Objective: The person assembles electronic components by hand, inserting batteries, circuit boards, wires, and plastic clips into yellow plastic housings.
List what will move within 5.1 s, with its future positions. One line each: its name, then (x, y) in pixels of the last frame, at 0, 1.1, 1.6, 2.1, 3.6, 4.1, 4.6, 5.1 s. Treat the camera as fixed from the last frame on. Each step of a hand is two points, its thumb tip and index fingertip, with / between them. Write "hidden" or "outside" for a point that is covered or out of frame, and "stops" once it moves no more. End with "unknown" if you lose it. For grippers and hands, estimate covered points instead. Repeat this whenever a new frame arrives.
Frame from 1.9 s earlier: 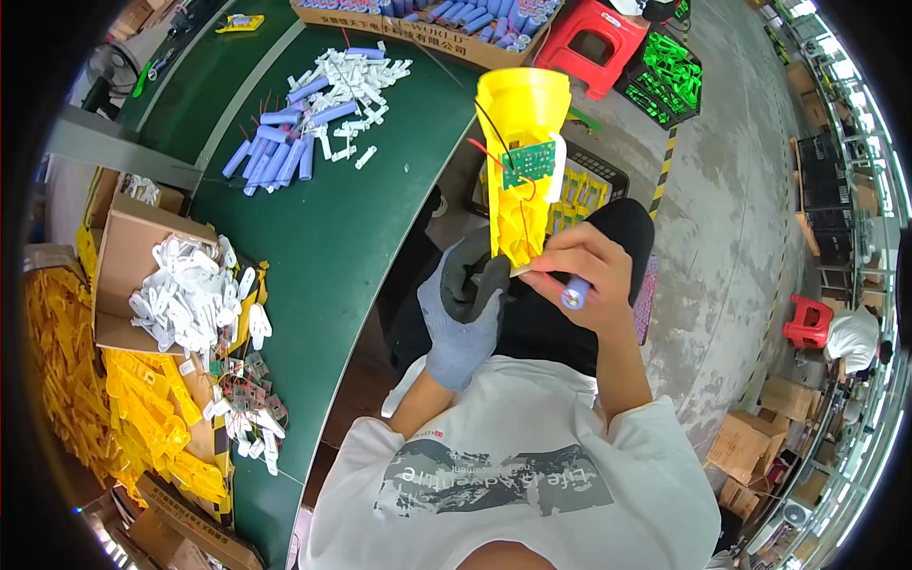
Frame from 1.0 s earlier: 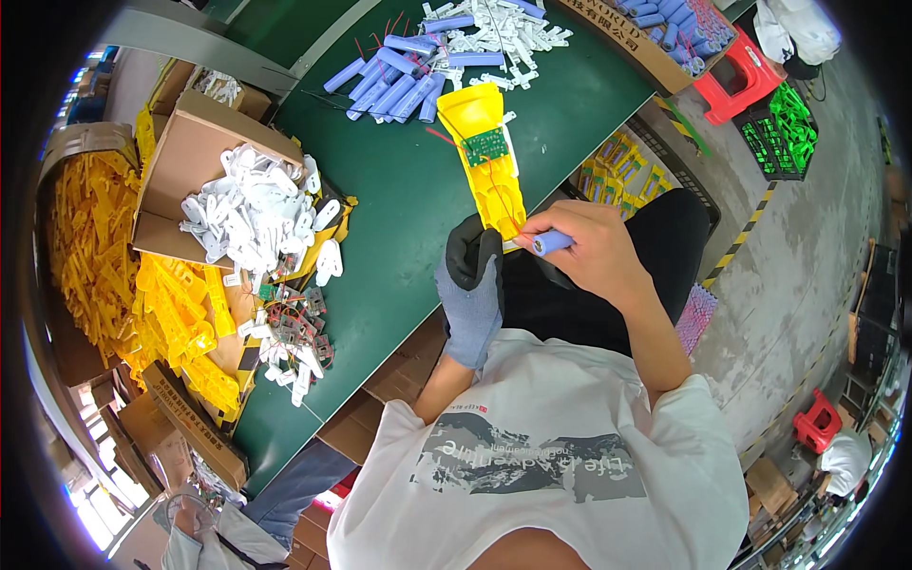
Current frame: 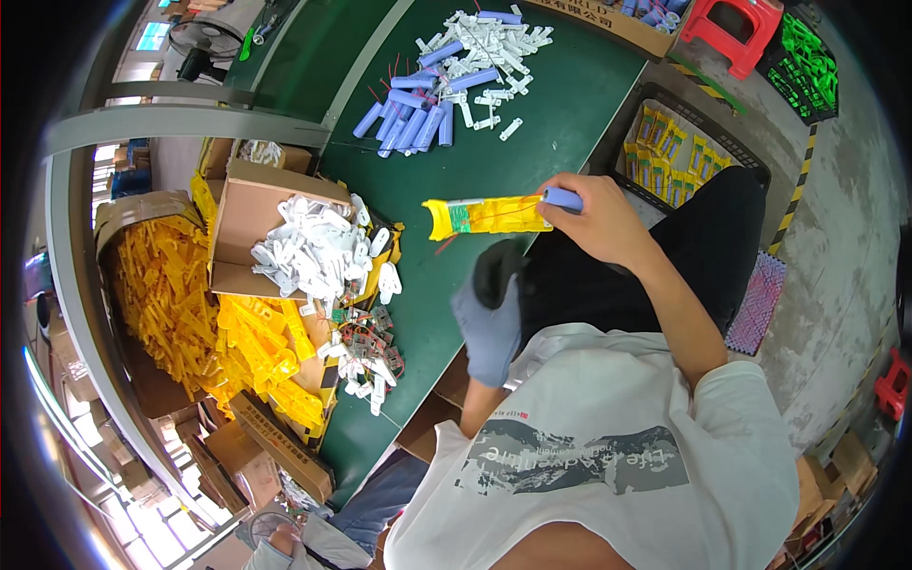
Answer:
yellow plastic housing with circuit board: (487, 215) (505, 203) (497, 205) (489, 212) (499, 218) (503, 213) (505, 217) (518, 215)
purple cylindrical battery: (563, 199) (562, 202) (559, 199) (559, 200) (512, 211) (518, 203) (515, 208) (530, 206)
left hand: (517, 271)/(510, 247) (495, 214)/(488, 196) (480, 225)/(481, 198) (476, 228)/(471, 210) (486, 230)/(475, 219) (487, 235)/(476, 216) (493, 239)/(477, 209) (507, 239)/(476, 193)
right hand: (545, 202)/(547, 193) (539, 218)/(542, 188) (543, 216)/(541, 187) (544, 217)/(542, 189) (520, 219)/(510, 208) (524, 212)/(513, 201) (523, 216)/(511, 205) (548, 220)/(512, 197)

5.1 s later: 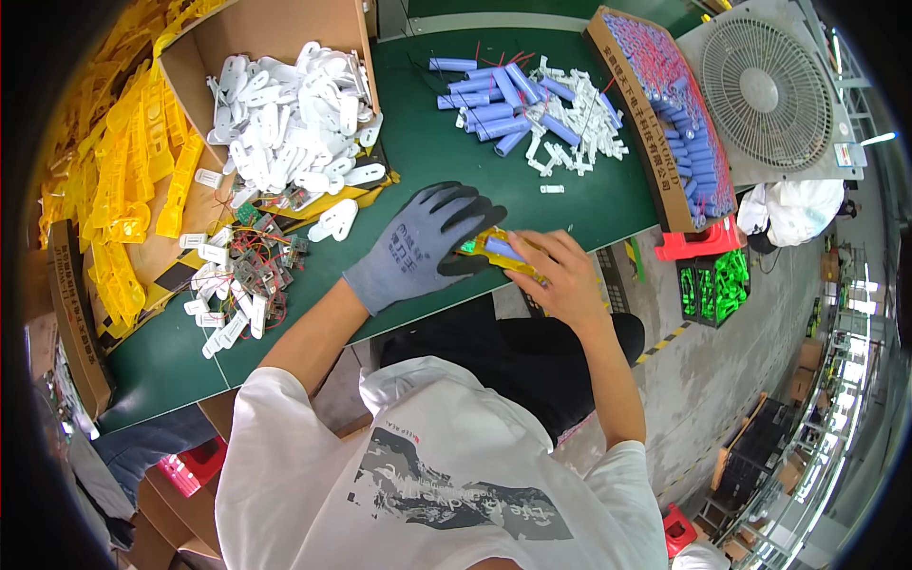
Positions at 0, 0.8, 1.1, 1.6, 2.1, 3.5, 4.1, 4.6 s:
yellow plastic housing with circuit board: (492, 249) outside outside outside outside stops
purple cylindrical battery: (503, 249) outside outside outside outside stops
yellow plastic housing: hidden hidden hidden hidden hidden (192, 409) (435, 427) (378, 311)
green circuit board with wires and white strip: hidden hidden hidden hidden hidden hidden (326, 192) (409, 207)
left hand: (477, 264)/(496, 212) (472, 265)/(486, 233) (477, 269)/(486, 236) (472, 280)/(476, 243) (456, 269)/(472, 239) (153, 425)/(135, 380) (434, 410)/(460, 372) (352, 285)/(381, 229)
right hand: (513, 272)/(512, 237) (504, 10)/outside outside outside unknown

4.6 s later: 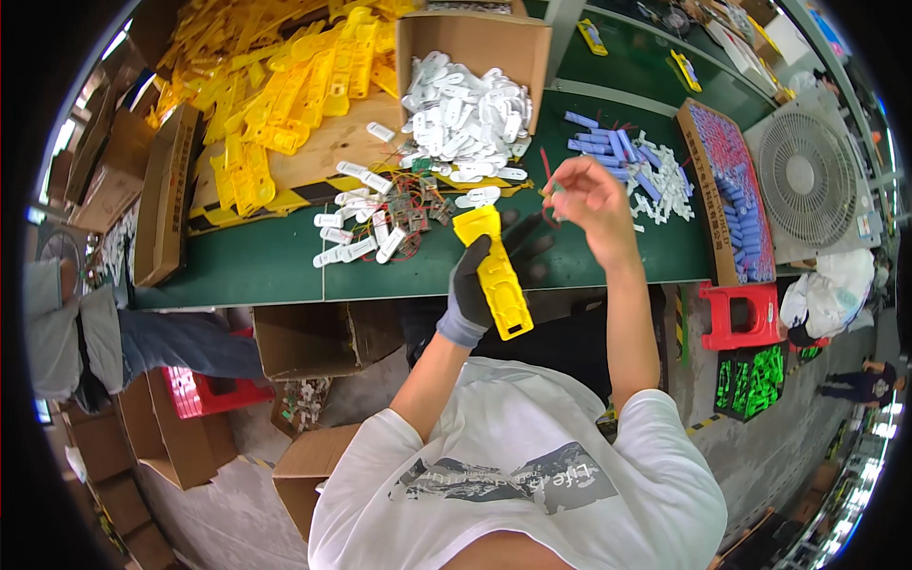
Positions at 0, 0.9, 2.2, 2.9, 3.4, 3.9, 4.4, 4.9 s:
yellow plastic housing: (494, 272) (468, 277) (441, 278) (458, 230) (448, 253) (434, 248) (491, 230) (480, 195)
green circuit board with wires and white strip: (553, 192) (598, 232) (527, 290) (541, 283) (525, 289) (538, 287) (552, 286) (564, 284)
left hand: (487, 241)/(515, 214) (494, 260)/(491, 231) (450, 275)/(429, 247) (439, 206)/(439, 183) (450, 243)/(447, 211) (400, 237)/(419, 218) (463, 206)/(490, 186) (515, 203)/(508, 183)
right hand: (555, 194)/(561, 175) (596, 239)/(591, 217) (529, 268)/(531, 249) (541, 266)/(539, 303) (521, 277)/(532, 310) (504, 254)/(497, 243) (533, 254)/(515, 231) (543, 273)/(546, 260)

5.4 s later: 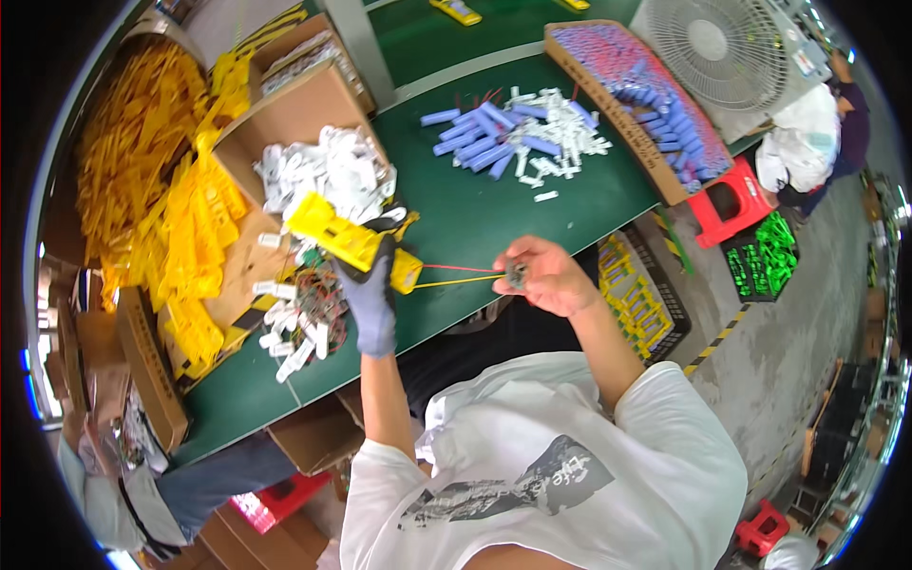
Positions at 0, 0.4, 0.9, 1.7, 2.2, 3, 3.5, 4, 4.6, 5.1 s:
yellow plastic housing: (353, 244) (448, 299) (447, 300) (438, 307) (431, 312) (439, 293) (442, 288) stops
green circuit board with wires and white strip: (516, 275) (476, 283) (468, 278) (468, 293) (463, 299) (436, 276) (440, 272) (443, 263) stops
left hand: (387, 250)/(348, 229) (467, 313)/(443, 262) (463, 292)/(449, 274) (449, 304)/(433, 284) (450, 309)/(431, 289) (399, 276)/(433, 262) (408, 273)/(431, 255) (414, 273)/(434, 255) (433, 270)/(437, 259) (428, 273)/(432, 263)
right hand: (526, 286)/(508, 255) (472, 269)/(479, 280) (471, 265)/(474, 268) (473, 291)/(471, 287) (481, 295)/(472, 290) (452, 274)/(447, 265) (455, 269)/(451, 259) (458, 261)/(454, 252) (455, 259)/(454, 254) (452, 261)/(458, 264)

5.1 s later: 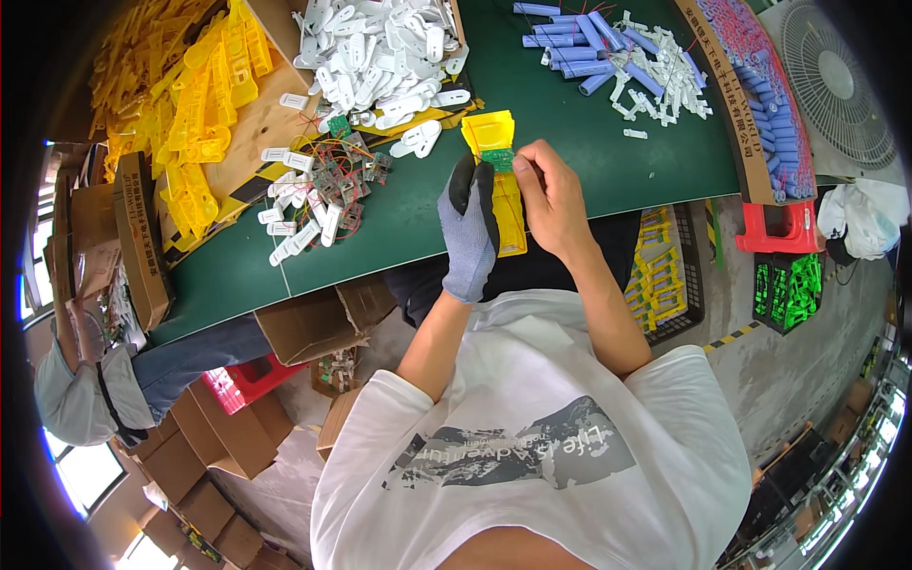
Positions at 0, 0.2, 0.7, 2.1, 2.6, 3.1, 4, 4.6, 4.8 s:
right hand: (518, 162)/(521, 167) (516, 163)/(520, 169) (509, 164)/(515, 169) (512, 199)/(511, 171) (514, 176)/(521, 180) (513, 174)/(523, 179) (616, 120)/(615, 121) (673, 101)/(679, 99) (668, 99)/(675, 98)

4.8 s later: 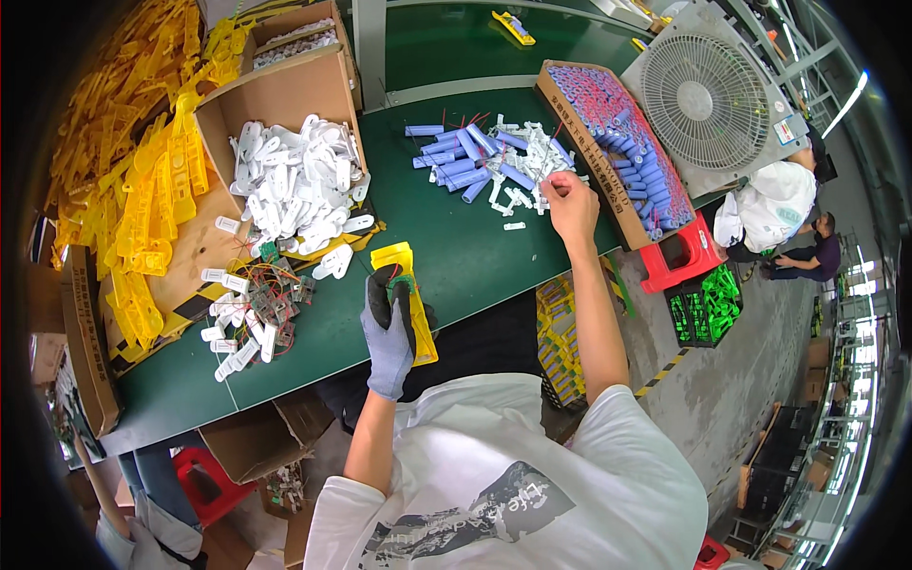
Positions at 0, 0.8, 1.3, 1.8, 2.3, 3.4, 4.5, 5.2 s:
yellow plastic housing: (410, 304) (399, 303) (398, 302) (402, 296) (415, 299) (412, 299) (410, 299) (394, 294)
green circuit board with wires and white strip: (402, 285) (388, 286) (387, 285) (395, 280) (412, 283) (408, 282) (406, 280) (381, 278)
small white plastic clip: (554, 190) hidden hidden (414, 283) (428, 284) hidden hidden hidden
white oval plastic switch cover: hidden (358, 222) (376, 232) hidden hidden (422, 281) (417, 280) (396, 274)
left hand: (399, 286)/(396, 270) (385, 287)/(378, 274) (385, 283)/(378, 273) (395, 290)/(383, 271) (410, 289)/(400, 269) (411, 291)/(403, 272) (407, 291)/(402, 275) (390, 282)/(350, 260)
right hand: (542, 185)/(549, 183) (362, 223)/(381, 215) (379, 234)/(382, 217) (423, 291)/(419, 278) (427, 291)/(426, 276) (426, 298)/(417, 269) (425, 292)/(413, 267) (417, 299)/(405, 266)

